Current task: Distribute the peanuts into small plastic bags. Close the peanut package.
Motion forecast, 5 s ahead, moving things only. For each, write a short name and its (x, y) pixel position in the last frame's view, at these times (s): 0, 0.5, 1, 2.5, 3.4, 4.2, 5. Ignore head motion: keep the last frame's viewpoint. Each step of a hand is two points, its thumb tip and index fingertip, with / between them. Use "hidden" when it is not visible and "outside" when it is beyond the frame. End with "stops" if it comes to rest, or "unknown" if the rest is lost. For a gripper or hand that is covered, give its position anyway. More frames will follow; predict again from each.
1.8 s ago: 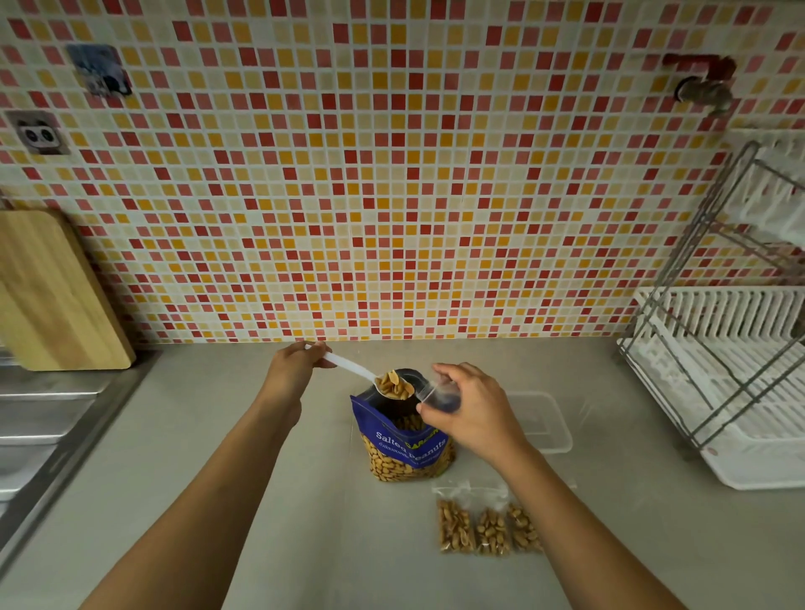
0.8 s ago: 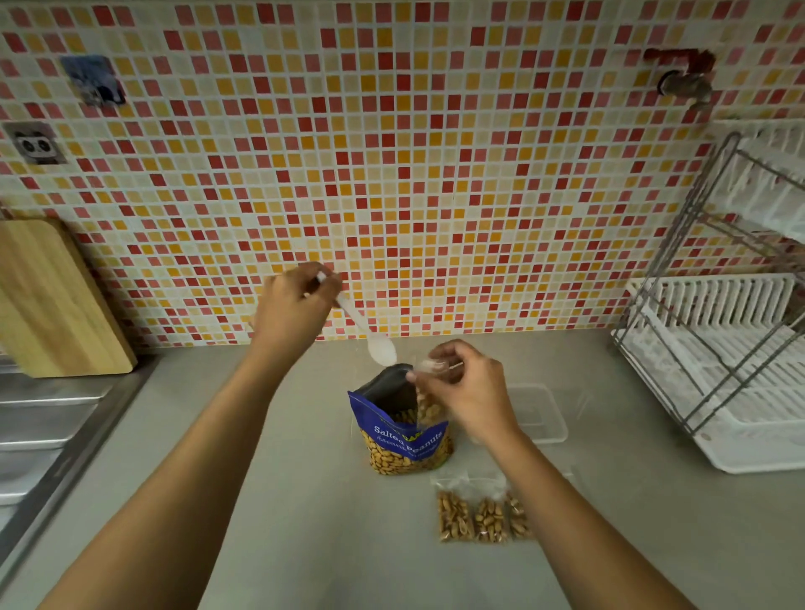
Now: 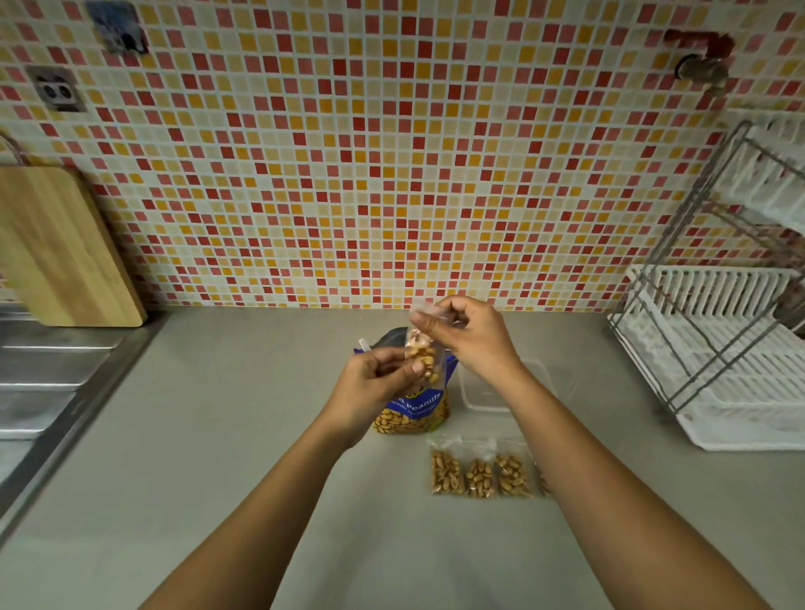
blue peanut package: (409, 400) (409, 400) (409, 400) (409, 400) (404, 386) (397, 379) (404, 385)
white plastic spoon: (365, 346) (365, 346) (365, 346) (327, 406) (314, 416) (332, 361) (332, 361)
small clear bag of peanuts: (424, 352) (435, 429) (420, 472) stops
left hand: (418, 365)/(424, 356) (433, 450)/(432, 456) (404, 477)/(401, 473) (308, 451)/(319, 435) (297, 493)/(304, 475) (351, 350)/(350, 339) (438, 347)/(451, 323)
right hand: (413, 317)/(426, 322) (450, 403)/(445, 392) (434, 439)/(438, 427) (458, 362)/(456, 355) (456, 362)/(453, 356) (450, 352)/(450, 349) (457, 353)/(453, 357)

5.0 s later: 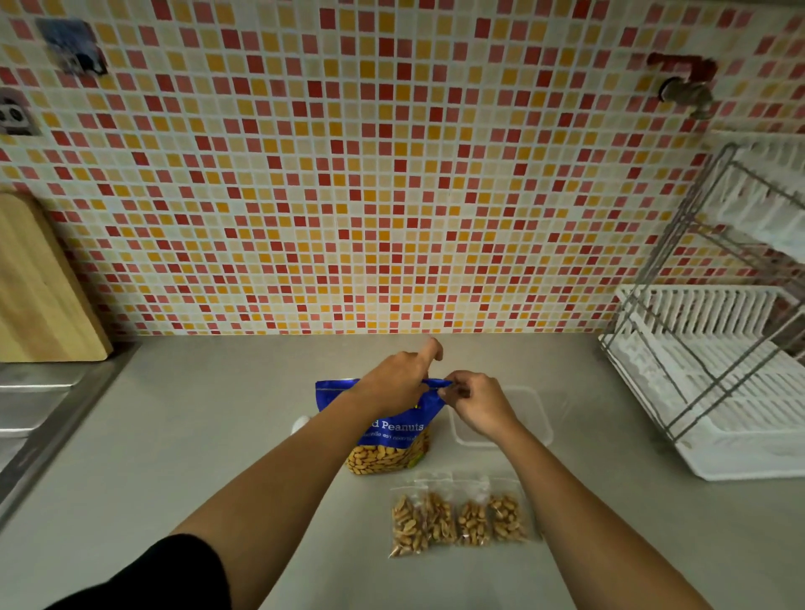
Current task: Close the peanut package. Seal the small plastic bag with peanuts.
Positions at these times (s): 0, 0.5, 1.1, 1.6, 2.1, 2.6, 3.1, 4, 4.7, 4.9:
blue peanut package: (387, 430) (389, 430) (387, 426) (387, 423) (388, 422) (388, 407) (379, 336) (376, 327) stops
small clear bag of peanuts: (406, 521) (406, 521) (406, 521) (406, 521) (406, 521) (406, 521) (406, 521) (409, 521) (403, 506) (398, 487)
left hand: (425, 382)/(438, 356) (426, 386)/(436, 361) (411, 381)/(410, 364) (346, 378)/(344, 363) (346, 398)/(322, 361) (374, 428)/(343, 405) (368, 354)/(342, 341) (395, 495)/(394, 472) (391, 485)/(389, 479) (388, 460)/(391, 459)
right hand: (445, 388)/(441, 391) (445, 392)/(439, 396) (443, 389)/(444, 392) (444, 389)/(447, 391) (436, 399)/(455, 374) (397, 430)/(415, 399) (389, 357)/(409, 335) (418, 484)/(414, 471) (413, 483)/(416, 474) (410, 459)/(412, 454)

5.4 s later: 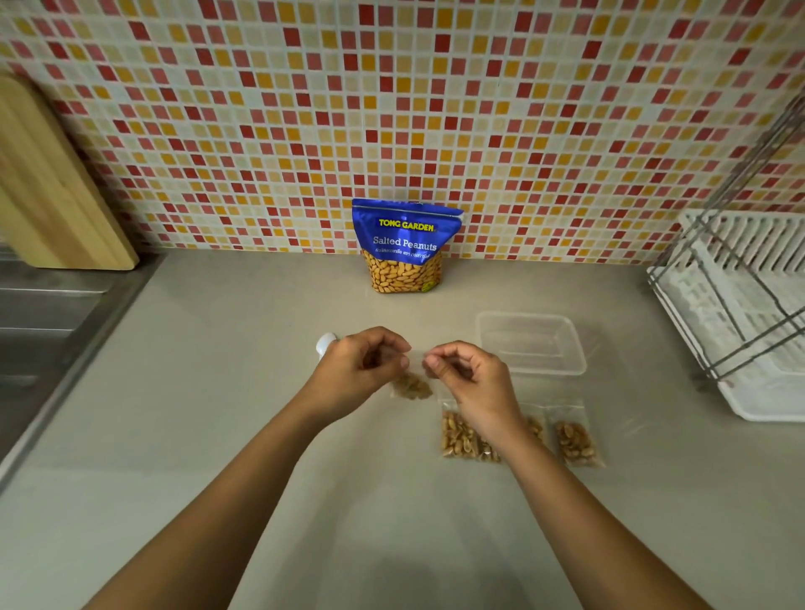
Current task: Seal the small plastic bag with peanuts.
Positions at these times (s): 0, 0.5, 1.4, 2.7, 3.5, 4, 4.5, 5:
small clear bag of peanuts: (413, 380) (411, 381) (373, 412) (355, 429) stops
small clear bag of peanuts: (458, 431) (458, 431) (458, 431) (458, 429) (448, 388) (413, 384) (387, 427) (386, 428)
left hand: (406, 360)/(408, 355) (406, 345)/(407, 346) (357, 427)/(350, 410) (446, 401)/(445, 398) (427, 362)/(425, 364) (404, 405)/(402, 396) (375, 425)/(368, 427) (464, 404)/(458, 385)
right hand: (425, 360)/(424, 356) (415, 352)/(416, 352) (385, 380)/(385, 385) (467, 405)/(469, 397) (457, 367)/(456, 372) (423, 365)/(423, 366) (398, 402)/(399, 398) (507, 411)/(506, 396)

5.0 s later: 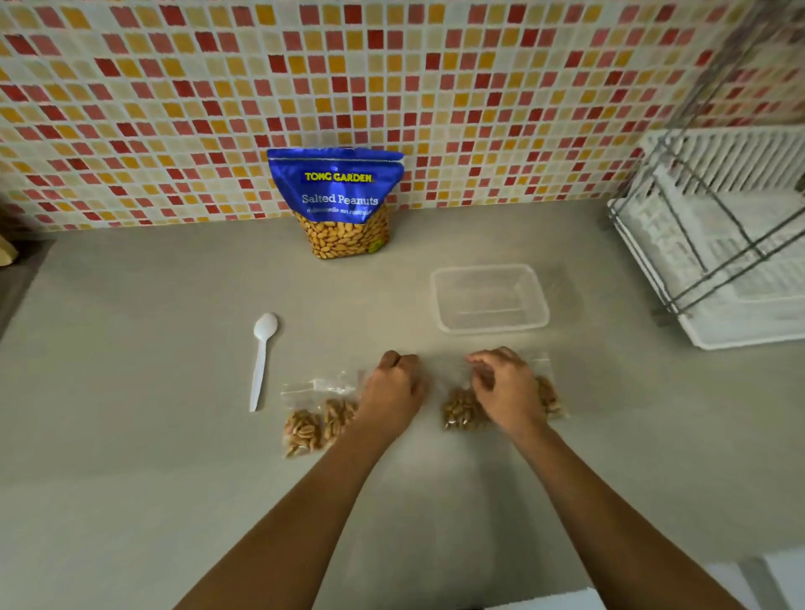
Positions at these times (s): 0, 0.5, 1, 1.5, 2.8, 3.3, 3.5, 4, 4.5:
small clear bag of peanuts: (460, 402) (461, 395) (411, 381) (387, 369) (369, 416) stops
small clear bag of peanuts: (497, 397) (497, 397) (497, 397) (497, 397) (497, 397) (498, 397) (495, 399) (467, 391) (451, 397)
left hand: (426, 375)/(419, 355) (445, 372)/(444, 369) (411, 357)/(410, 355) (366, 347)/(360, 350) (429, 378)/(427, 370) (472, 365)/(469, 359) (471, 370)/(466, 370) (449, 362)/(449, 357) (421, 364)/(419, 368)
right hand: (472, 376)/(470, 361) (469, 371)/(472, 362) (419, 353)/(416, 353) (407, 339)/(404, 343) (492, 375)/(489, 359) (505, 369)/(509, 359) (499, 373)/(498, 366) (461, 354)/(461, 355) (454, 360)/(451, 365)

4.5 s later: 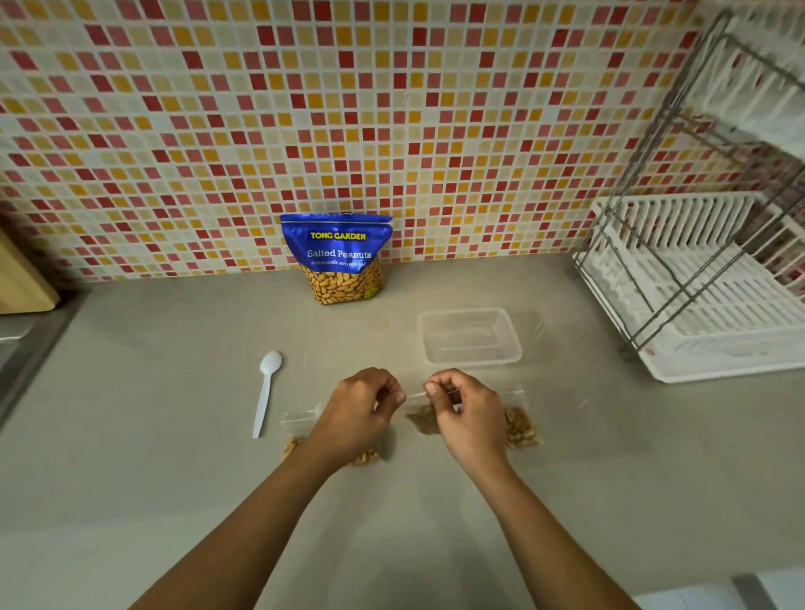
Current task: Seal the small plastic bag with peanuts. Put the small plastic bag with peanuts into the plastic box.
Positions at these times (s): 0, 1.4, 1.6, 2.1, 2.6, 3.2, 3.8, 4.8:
small clear bag of peanuts: (424, 413) (391, 429) stops
small clear bag of peanuts: (519, 420) hidden (512, 419) (499, 417) (429, 399) (420, 409) (422, 416) (423, 430)
left hand: (400, 387)/(399, 391) (439, 407)/(440, 401) (485, 390)/(476, 374) (480, 394)/(479, 388) (427, 367)/(427, 365) (399, 373)/(395, 381) (416, 429)/(409, 405) (427, 334)/(407, 327)
right hand: (428, 383)/(426, 387) (508, 396)/(512, 385) (520, 395)/(533, 394) (503, 390)/(502, 389) (430, 360)/(427, 359) (430, 362)/(424, 365) (435, 382)/(430, 386) (504, 340)/(529, 327)

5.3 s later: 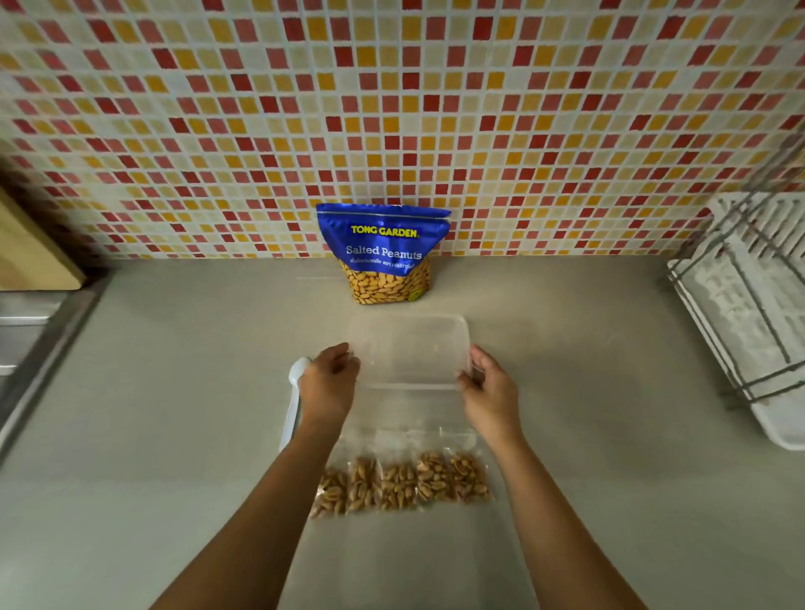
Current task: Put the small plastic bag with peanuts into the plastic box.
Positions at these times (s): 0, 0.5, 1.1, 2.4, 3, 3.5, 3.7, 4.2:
small clear bag of peanuts: (469, 470) (469, 470) (469, 470) (467, 466) (466, 471) (422, 362) (416, 378) (418, 380)
clear plastic box: (410, 353) (393, 362) stops
clear plastic lid: (410, 350) (391, 352) (520, 330) (497, 356) stops
left hand: (354, 361)/(347, 349) (330, 357)/(323, 342) (348, 362)/(331, 331) (335, 379)/(332, 347) stops
right hand: (456, 375)/(468, 349) (434, 371)/(455, 338) (528, 364)/(564, 342) (467, 441)/(486, 429) (459, 455)/(464, 444) (423, 357)/(425, 329) (412, 379)/(409, 354) (430, 384)/(416, 375)

